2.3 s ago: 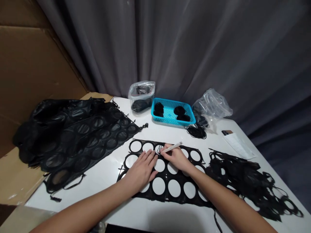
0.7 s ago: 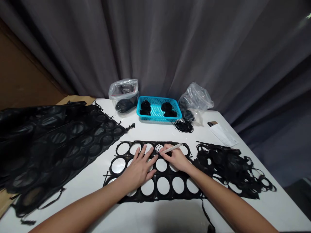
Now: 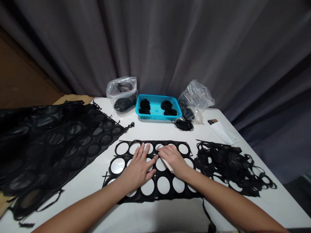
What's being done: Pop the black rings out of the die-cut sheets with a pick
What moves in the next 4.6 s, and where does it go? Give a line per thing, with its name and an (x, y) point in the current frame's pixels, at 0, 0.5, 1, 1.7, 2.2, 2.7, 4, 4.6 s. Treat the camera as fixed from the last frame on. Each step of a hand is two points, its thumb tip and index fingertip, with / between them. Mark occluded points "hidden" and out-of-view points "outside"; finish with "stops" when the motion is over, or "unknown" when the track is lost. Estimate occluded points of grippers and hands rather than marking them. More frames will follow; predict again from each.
white pen-shaped pick: (166, 163) (189, 142) (185, 146) (208, 129) (196, 145) (191, 154) (205, 163) (198, 174)
left hand: (153, 168)/(159, 155) (162, 165)/(167, 154) (164, 166)/(173, 154) (166, 165)/(173, 154) (175, 163)/(181, 152) (174, 161)/(183, 151) (183, 188)/(187, 169) (182, 188)/(188, 170)
right hand: (162, 154)/(158, 153) (178, 144)/(179, 147) (174, 149)/(175, 152) (197, 128)/(196, 131) (185, 148)/(185, 149) (184, 151)/(182, 152) (192, 164)/(193, 168) (191, 166)/(188, 168)

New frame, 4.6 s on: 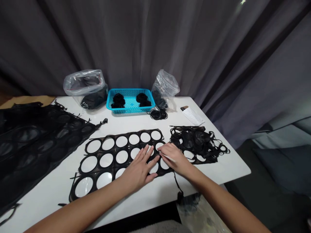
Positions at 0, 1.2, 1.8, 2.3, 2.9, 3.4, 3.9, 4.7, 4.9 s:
white pen-shaped pick: (168, 157) (159, 155) (159, 132) (146, 153) (153, 133) (130, 157) (130, 158) (125, 141) (114, 160)
black die-cut sheet with round holes: (128, 157) (128, 157) (128, 157) (128, 157) (128, 160) (127, 163) stops
left hand: (156, 173)/(160, 156) (145, 178)/(148, 161) (136, 181)/(139, 162) (132, 183)/(136, 167) (132, 184)/(136, 168) (119, 188)/(121, 172) (119, 188)/(122, 172) (109, 191)/(108, 173) (104, 194)/(105, 178)
right hand: (162, 152)/(160, 154) (150, 158)/(149, 161) (152, 137)/(154, 140) (137, 161)/(138, 163) (150, 135)/(150, 138) (121, 165)/(124, 167) (122, 166)/(123, 169) (117, 149)/(122, 151) (103, 171)/(107, 173)

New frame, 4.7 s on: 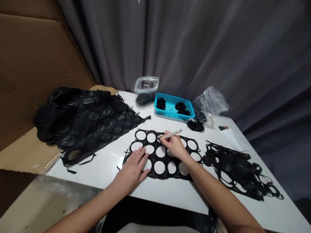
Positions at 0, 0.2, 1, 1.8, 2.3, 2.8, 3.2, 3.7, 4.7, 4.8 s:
white pen-shaped pick: (171, 135) (159, 146) (170, 131) (147, 140) (148, 147) (143, 163) (143, 165) (148, 142) (195, 138) (175, 157)
left hand: (149, 169)/(151, 155) (145, 169)/(147, 157) (144, 169)/(147, 158) (135, 173)/(136, 162) (128, 172)/(131, 164) (129, 188)/(132, 177) (128, 188)/(132, 177) (127, 187)/(132, 176) (140, 191)/(145, 180) (144, 192)/(147, 177)
right hand: (162, 138)/(166, 142) (149, 151)/(152, 154) (166, 133)/(164, 136) (137, 146)/(143, 148) (139, 150)/(142, 154) (134, 171)/(137, 174) (133, 171)/(137, 175) (146, 147)/(146, 151) (183, 139)/(184, 142) (164, 157)/(166, 159)

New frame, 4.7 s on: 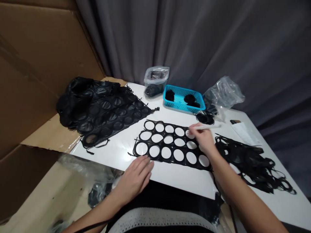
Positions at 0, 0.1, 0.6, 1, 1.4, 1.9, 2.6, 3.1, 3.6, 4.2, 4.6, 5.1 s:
white pen-shaped pick: (203, 127) (183, 144) (167, 154) (175, 133) (182, 150) (181, 154) (209, 133) (195, 155) (195, 161) (187, 171) (229, 140) (211, 155)
left hand: (149, 171)/(154, 162) (152, 172)/(155, 161) (152, 173)/(155, 161) (152, 172)/(154, 162) (160, 169)/(163, 159) (162, 170)/(166, 160) (161, 167)/(166, 160) (175, 169)/(180, 161) (174, 169)/(180, 161) (174, 168)/(180, 161) (174, 167)/(179, 162) (184, 171)/(190, 162)
right hand: (192, 128)/(192, 131) (172, 143)/(173, 146) (158, 156)/(160, 161) (171, 134)/(169, 137) (171, 152)/(171, 155) (169, 156)/(170, 160) (195, 131)/(194, 134) (183, 156)/(183, 159) (183, 158)/(183, 162) (181, 161)/(176, 160) (213, 135)/(211, 139) (197, 156)/(197, 159)

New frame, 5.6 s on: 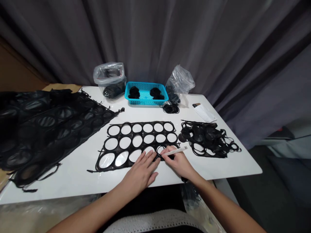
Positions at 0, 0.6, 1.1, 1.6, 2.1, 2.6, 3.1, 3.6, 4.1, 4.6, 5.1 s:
white pen-shaped pick: (175, 151) (181, 136) (185, 150) (185, 150) (188, 143) (180, 98) (184, 144) (183, 155) (202, 124) (182, 139) (178, 151)
left hand: (156, 171)/(161, 160) (152, 172)/(159, 159) (167, 167)/(172, 155) (163, 167)/(169, 156) (162, 167)/(169, 157) (158, 167)/(168, 157) (162, 167)/(168, 157) (162, 167)/(170, 157) (167, 173)/(176, 162) (168, 160)/(170, 146) (167, 160)/(170, 147)
right hand: (164, 155)/(163, 157) (177, 136)/(174, 137) (175, 150)/(175, 153) (174, 152)/(174, 156) (183, 138)/(179, 139) (172, 103)/(175, 104) (174, 144)/(174, 147) (172, 156)/(171, 158) (188, 126)/(189, 129) (173, 142)/(173, 144) (172, 144)/(169, 143)

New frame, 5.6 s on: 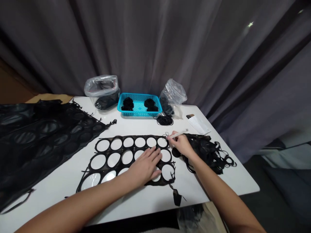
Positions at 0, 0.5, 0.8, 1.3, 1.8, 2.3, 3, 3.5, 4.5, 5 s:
white pen-shaped pick: (177, 135) (173, 142) (174, 142) (175, 130) (170, 131) (162, 143) (157, 155) (173, 131) (159, 171) (188, 135)
right hand: (169, 137)/(171, 141) (164, 145)/(164, 147) (164, 145)/(164, 147) (169, 132)/(168, 134) (162, 134)/(163, 137) (153, 147)/(154, 149) (153, 150)/(150, 150) (164, 134)/(167, 138) (153, 166)/(149, 166) (182, 136)/(183, 139)

